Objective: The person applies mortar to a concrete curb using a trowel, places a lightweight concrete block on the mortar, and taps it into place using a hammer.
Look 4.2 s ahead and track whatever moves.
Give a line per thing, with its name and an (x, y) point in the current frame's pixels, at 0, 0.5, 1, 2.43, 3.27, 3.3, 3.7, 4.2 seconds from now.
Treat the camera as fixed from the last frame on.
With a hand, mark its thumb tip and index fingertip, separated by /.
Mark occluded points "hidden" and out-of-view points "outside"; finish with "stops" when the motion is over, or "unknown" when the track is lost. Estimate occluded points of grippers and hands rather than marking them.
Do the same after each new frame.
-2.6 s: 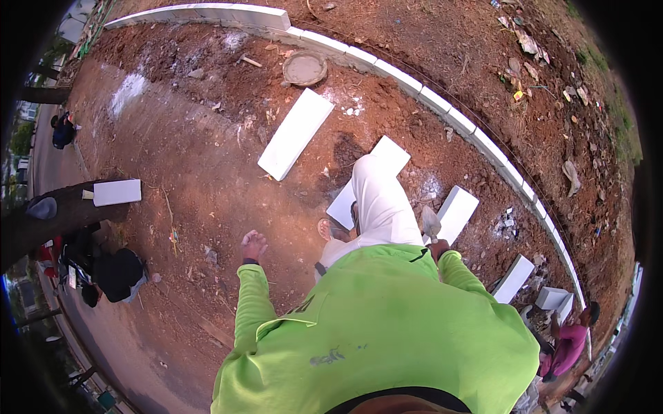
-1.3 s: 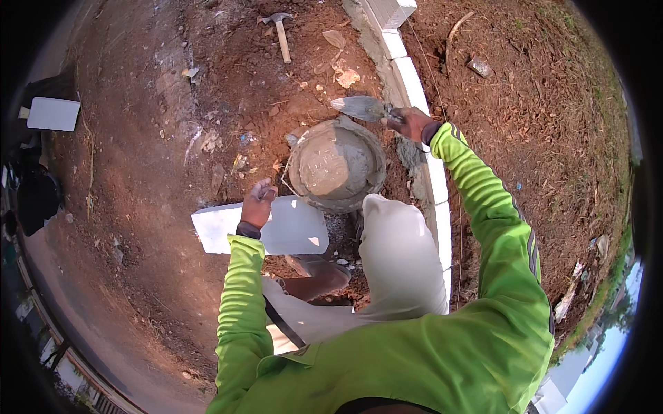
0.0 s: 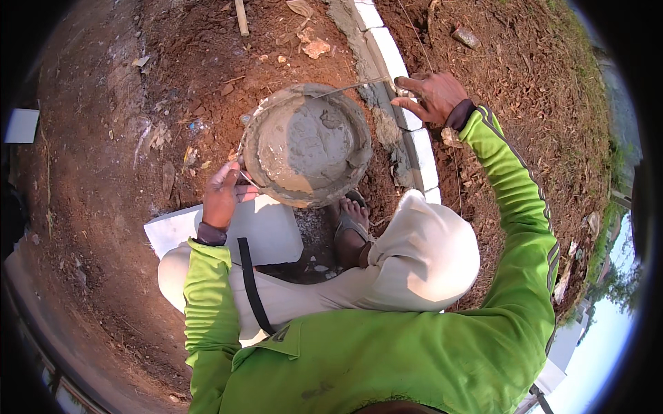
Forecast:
metal masonry trowel: (360, 85) (377, 169) (380, 91) (379, 144) (386, 148) (385, 147) (353, 184) (389, 130)
right hand: (399, 102)/(402, 83) (386, 214)/(389, 205) (408, 119)/(410, 127) (388, 178)/(385, 178) (385, 179)/(385, 180) (385, 182)/(386, 182) (370, 216)/(369, 215) (411, 156)/(427, 150)

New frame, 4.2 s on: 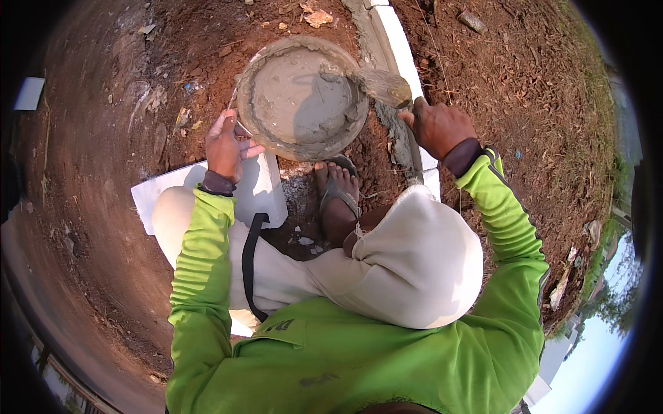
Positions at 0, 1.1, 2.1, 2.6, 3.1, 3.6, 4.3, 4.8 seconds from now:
metal masonry trowel: (383, 89) (367, 86) (365, 130) (330, 87) (292, 97) (323, 54) (275, 76) (383, 67)
round mortar bucket with wire handle: (302, 98) (301, 99) (300, 99) (285, 93) (275, 97) (278, 101) (270, 108) (274, 102)
left hand: (231, 115)/(239, 110) (235, 110)/(242, 108) (234, 108)/(235, 98) (304, 97)/(299, 92) (316, 111)/(312, 102) (298, 106)/(295, 99) (297, 107)/(293, 98) (307, 114)/(303, 99)
right hand: (405, 116)/(424, 113) (391, 101)/(415, 107) (377, 154)/(382, 141) (358, 112)/(363, 91) (326, 114)/(322, 99) (355, 56)/(361, 60) (315, 90)/(322, 85) (431, 90)/(438, 77)

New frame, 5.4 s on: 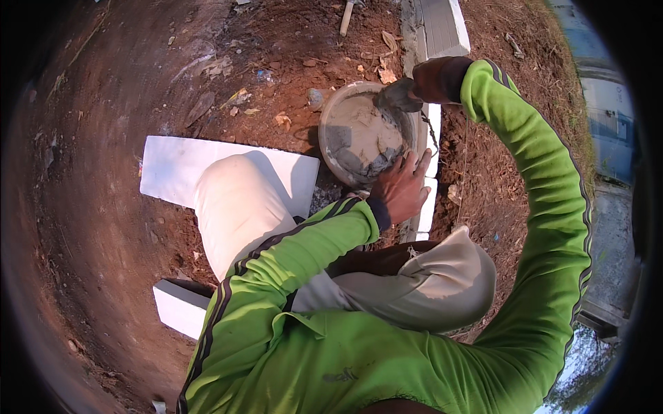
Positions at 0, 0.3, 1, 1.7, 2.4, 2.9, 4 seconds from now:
metal masonry trowel: (400, 96) (355, 100) (399, 128) (435, 173) (446, 187) (433, 179) (401, 120)
round mortar bucket with wire handle: (367, 135) (365, 135) (368, 137) (381, 136) (380, 135) (384, 131) (400, 138)
left hand: (427, 190)/(426, 151) (428, 190)/(428, 153) (409, 208)/(422, 181) (371, 147)/(368, 130) (377, 143)/(374, 134) (430, 164)/(417, 158) (380, 142)/(370, 144)
right hand: (411, 97)/(438, 97) (377, 90)/(382, 87) (457, 135)/(456, 127) (438, 218)/(435, 208) (439, 222)/(441, 213) (440, 210)/(448, 198) (413, 156)/(419, 142)

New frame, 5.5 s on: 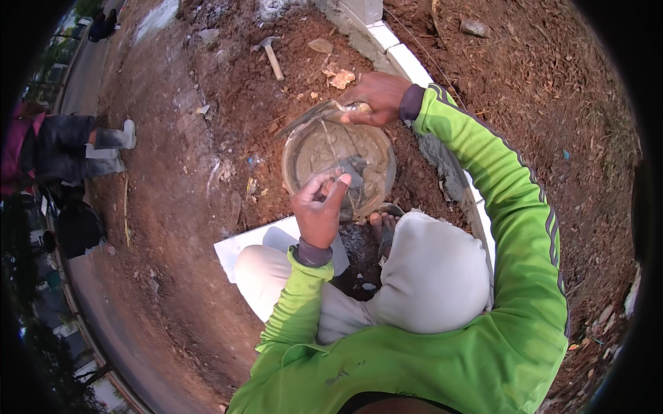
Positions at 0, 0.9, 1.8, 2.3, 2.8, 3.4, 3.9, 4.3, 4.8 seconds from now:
metal masonry trowel: (313, 115) (410, 184) (378, 181) (399, 216) (397, 165) (387, 181) (374, 163) (410, 192) (423, 175)
round mortar bucket with wire handle: (339, 161) (334, 167) (334, 169) (326, 173) (324, 176) (328, 174) (329, 170) (326, 173) (331, 168)
left hand: (345, 180)/(339, 174) (309, 184)/(307, 184) (322, 175)/(317, 171) (340, 168)/(333, 174) (337, 169)/(333, 167) (323, 172)/(320, 173) (323, 171)/(318, 166) (364, 155)/(355, 157) (387, 138)/(367, 145)
right hand: (348, 117)/(349, 104) (445, 197)/(451, 215) (413, 214)/(414, 200) (432, 231)/(428, 209) (423, 193)/(421, 174) (422, 191)/(416, 174) (402, 188)/(407, 173) (446, 202)/(441, 182) (462, 196)/(462, 178)

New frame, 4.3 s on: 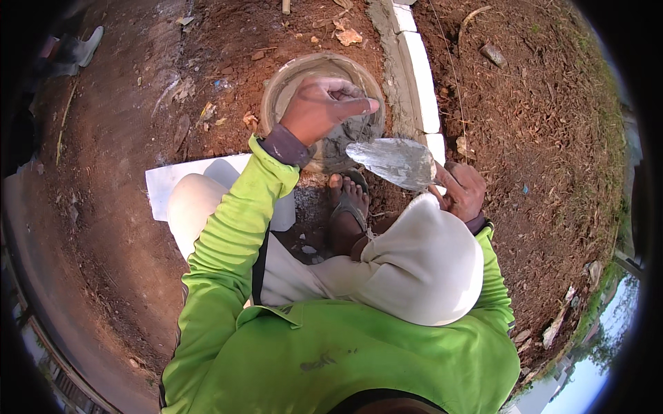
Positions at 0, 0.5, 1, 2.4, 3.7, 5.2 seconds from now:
metal masonry trowel: (397, 162) (416, 151) (363, 166) (375, 93) (353, 109) (357, 101)
left hand: (376, 108)/(356, 108) (394, 103)/(366, 103) (315, 104)/(309, 109) (258, 117)/(264, 123) (267, 108)/(275, 111) (260, 109)/(269, 111)
right hand: (429, 184)/(433, 163) (447, 184)/(454, 167) (401, 220)/(405, 210) (400, 130)/(411, 123) (380, 113)/(391, 109) (387, 140)/(391, 134)

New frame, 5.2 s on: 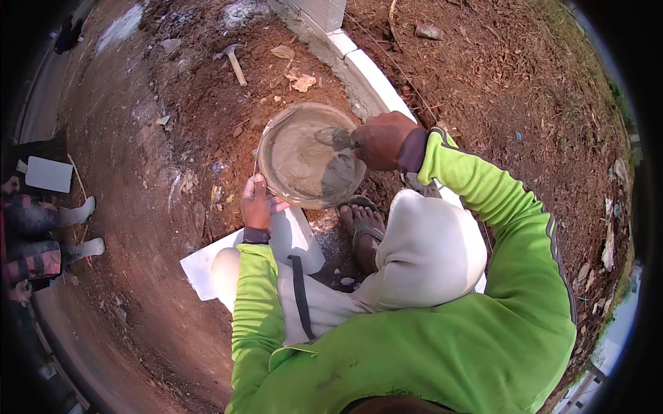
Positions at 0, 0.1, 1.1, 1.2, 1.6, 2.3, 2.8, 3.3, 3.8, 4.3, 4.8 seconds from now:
metal masonry trowel: (338, 138) (349, 139) (353, 158) (348, 149) (357, 182) (342, 141) (346, 146) (347, 123) (344, 144) (355, 176) (355, 150)
round mortar bucket with wire handle: (312, 155) (319, 154) (323, 153) (316, 157) (321, 155) (318, 155) (318, 156) (322, 154) (314, 156) (326, 152) (325, 154)
left hand: (264, 174)/(272, 173) (264, 174)/(272, 172) (271, 170)/(279, 169) (268, 173)/(275, 172) (269, 171)/(277, 171) (268, 171)/(277, 170) (266, 172)/(276, 171) (271, 169)/(280, 168) (266, 173)/(275, 173) (278, 170)/(284, 167) (278, 176)/(283, 169)
right hand: (375, 161)/(377, 153) (375, 164)/(377, 157) (376, 169)/(381, 159) (379, 160)/(386, 150) (377, 185)/(394, 187) (379, 170)/(383, 160) (376, 158)/(384, 150) (374, 144)/(380, 137) (380, 162)/(379, 159) (359, 190)/(370, 186) (381, 171)/(377, 161)

